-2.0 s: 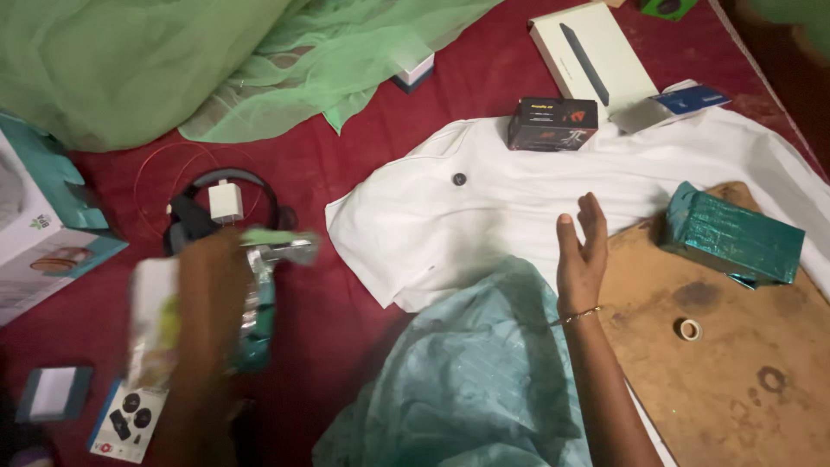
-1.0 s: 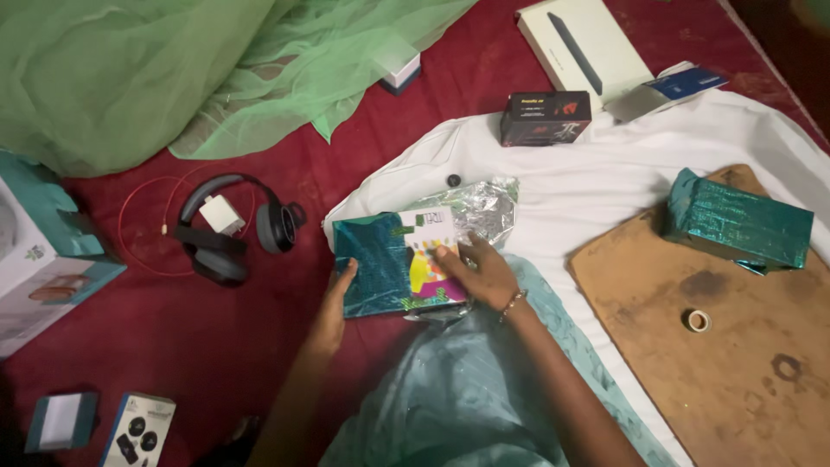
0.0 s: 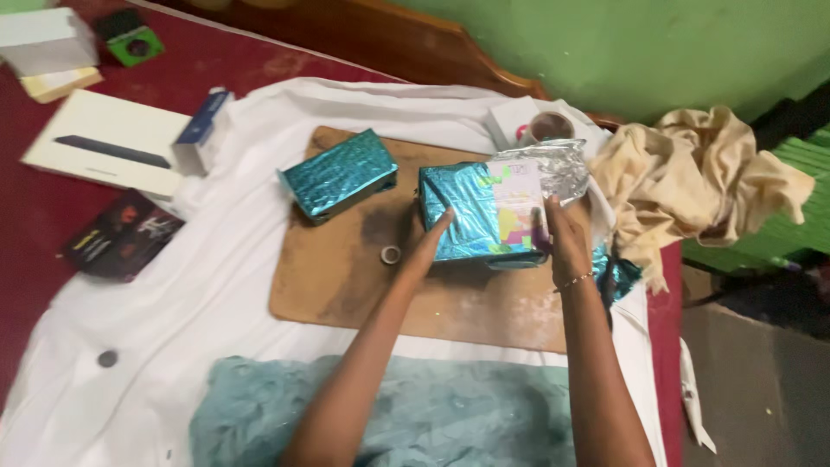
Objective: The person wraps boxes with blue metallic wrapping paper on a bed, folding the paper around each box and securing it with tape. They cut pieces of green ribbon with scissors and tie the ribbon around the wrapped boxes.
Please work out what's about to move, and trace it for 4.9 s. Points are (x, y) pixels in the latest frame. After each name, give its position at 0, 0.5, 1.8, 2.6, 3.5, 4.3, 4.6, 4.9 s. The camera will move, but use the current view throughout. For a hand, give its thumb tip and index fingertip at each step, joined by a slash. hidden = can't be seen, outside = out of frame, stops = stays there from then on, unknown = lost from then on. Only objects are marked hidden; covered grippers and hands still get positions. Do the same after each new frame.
printed box partly wrapped in blue foil: (482, 210) (504, 202) (499, 204) stops
left hand: (451, 211)/(437, 198) (487, 228)/(472, 196) (494, 255)/(515, 230) (517, 250)/(512, 242) stops
right hand: (556, 200)/(541, 202) (567, 249)/(557, 250) (543, 238)/(556, 235) (540, 251)/(533, 233) (532, 226)/(530, 220) (526, 229)/(528, 222) (516, 225)/(519, 217) (518, 224)/(522, 225)

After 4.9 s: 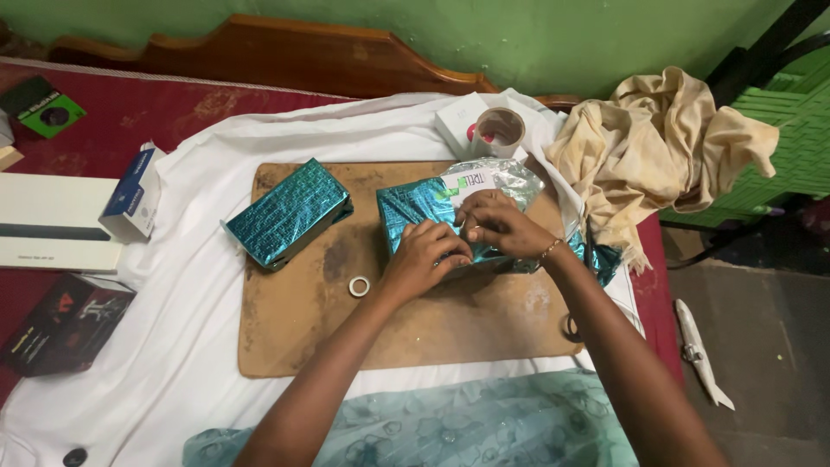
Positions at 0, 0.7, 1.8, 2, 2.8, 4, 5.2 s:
right hand: (466, 240)/(471, 239) (513, 244)/(515, 238) (460, 292)/(466, 271) (474, 290)/(481, 269) (478, 243)/(475, 234) (482, 263)/(475, 258) (475, 259)/(469, 254)

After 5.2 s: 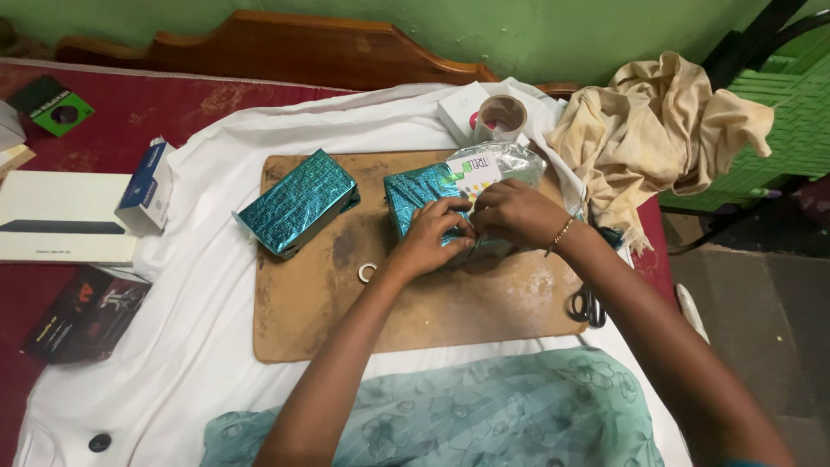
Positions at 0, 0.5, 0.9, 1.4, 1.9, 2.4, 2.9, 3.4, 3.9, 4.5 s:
printed box partly wrapped in blue foil: (447, 202) (449, 202) (457, 205) (461, 210) (484, 230) (490, 229) stops
left hand: (468, 246)/(467, 236) (474, 245)/(474, 235) (482, 242)/(469, 204) (479, 211)/(459, 165) (432, 220)/(420, 237) (446, 158)/(451, 158) (406, 150)/(411, 134) (391, 133)/(381, 97) (346, 183)/(343, 172) (448, 211)/(446, 200)
right hand: (484, 236)/(478, 230) (478, 227)/(473, 218) (467, 223)/(467, 201) (531, 238)/(545, 222) (517, 215)/(539, 195) (480, 244)/(526, 196) (473, 242)/(522, 197) (474, 242)/(522, 198) (478, 239)/(522, 193) (479, 238)/(474, 225)

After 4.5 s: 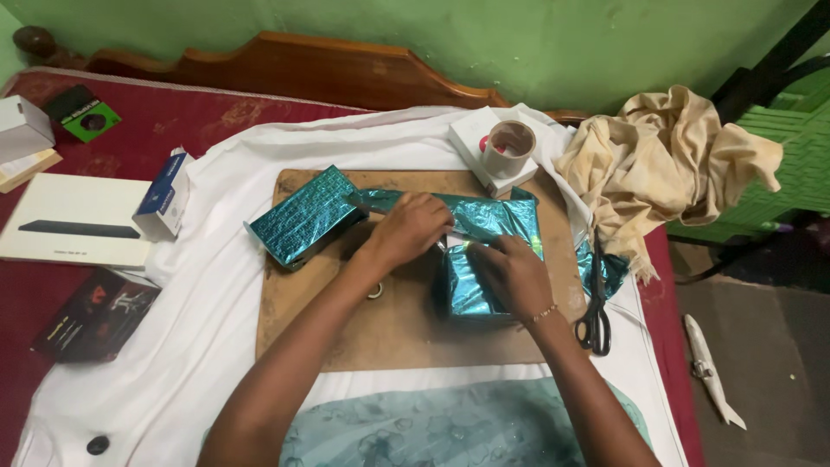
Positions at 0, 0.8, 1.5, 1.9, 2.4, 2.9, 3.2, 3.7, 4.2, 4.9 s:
printed box partly wrapped in blue foil: (492, 256) (491, 260) (492, 261) (490, 259) (493, 258) (492, 261) (492, 261) (499, 254) (456, 246) (475, 254)
left hand: (448, 234)/(447, 223) (447, 238)/(443, 231) (435, 249)/(442, 243) (431, 251)/(440, 244) (429, 253)/(438, 246) (435, 258)/(436, 247) (415, 262)/(411, 247) (432, 271)/(445, 254) (511, 292)/(481, 240) (451, 294)/(436, 250)
right hand: (478, 262)/(473, 249) (467, 249)/(465, 241) (471, 257)/(472, 244) (469, 254)/(470, 240) (469, 245)/(467, 238) (478, 247)/(464, 230) (505, 243)/(493, 218) (552, 259)/(533, 253) (513, 271)/(511, 267) (515, 212)/(525, 208)

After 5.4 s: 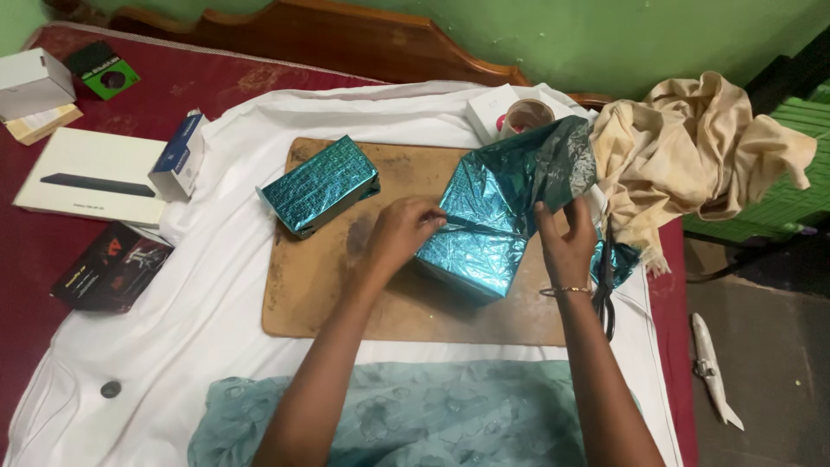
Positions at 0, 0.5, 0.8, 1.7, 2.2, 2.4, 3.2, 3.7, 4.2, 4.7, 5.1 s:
printed box partly wrapped in blue foil: (477, 227) (476, 223) (473, 222) (471, 218) (479, 217) (479, 218) (486, 227) (487, 230) (493, 235) (488, 236) (480, 233)
left hand: (441, 223)/(439, 214) (442, 204)/(436, 197) (440, 200)/(434, 197) (438, 193)/(417, 168) (443, 216)/(416, 178) (447, 210)/(420, 165) (533, 231)/(541, 208) (508, 181)/(513, 170) (548, 101)/(548, 106) (541, 144)/(562, 97) (513, 151)/(532, 109)
right hand: (539, 208)/(550, 199) (463, 271)/(459, 257) (462, 272)/(457, 259) (462, 271)/(457, 258) (463, 271)/(458, 257) (475, 268)/(473, 256) (573, 214)/(576, 216) (543, 227)/(547, 213) (540, 223)/(542, 210) (505, 229)/(511, 206) (491, 242)/(495, 214)

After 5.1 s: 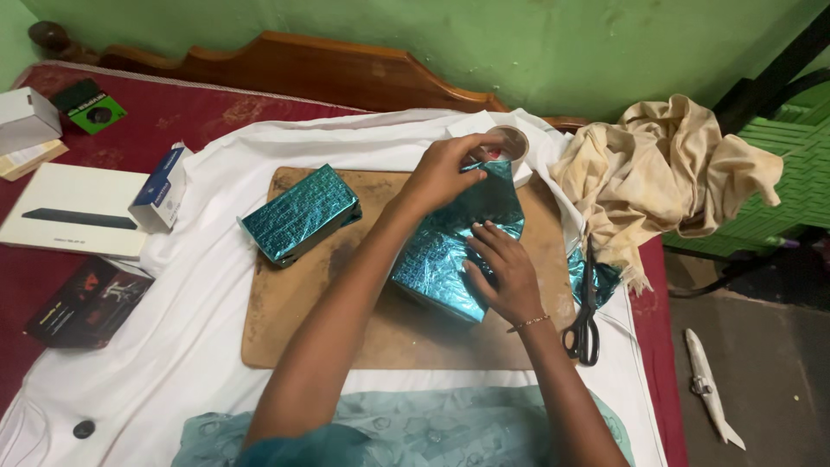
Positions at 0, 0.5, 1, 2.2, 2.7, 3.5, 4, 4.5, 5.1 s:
printed box partly wrapped in blue foil: (454, 257) (451, 258) (451, 260) (447, 259) (449, 256) (459, 261) (480, 243) (508, 258) (508, 257)
left hand: (484, 176)/(500, 136) (435, 215)/(425, 185) (421, 211)/(407, 188) (417, 210)/(400, 188) (411, 217)/(400, 201) (414, 221)/(434, 234) (501, 228)/(457, 206) (553, 254)/(512, 216) (553, 258)/(513, 217)
right hand: (467, 265)/(470, 238) (463, 272)/(463, 246) (486, 258)/(482, 236) (459, 246)/(458, 239) (458, 263)/(453, 241) (511, 263)/(500, 253) (532, 272)/(536, 260) (582, 277)/(587, 265) (584, 229)/(584, 220)

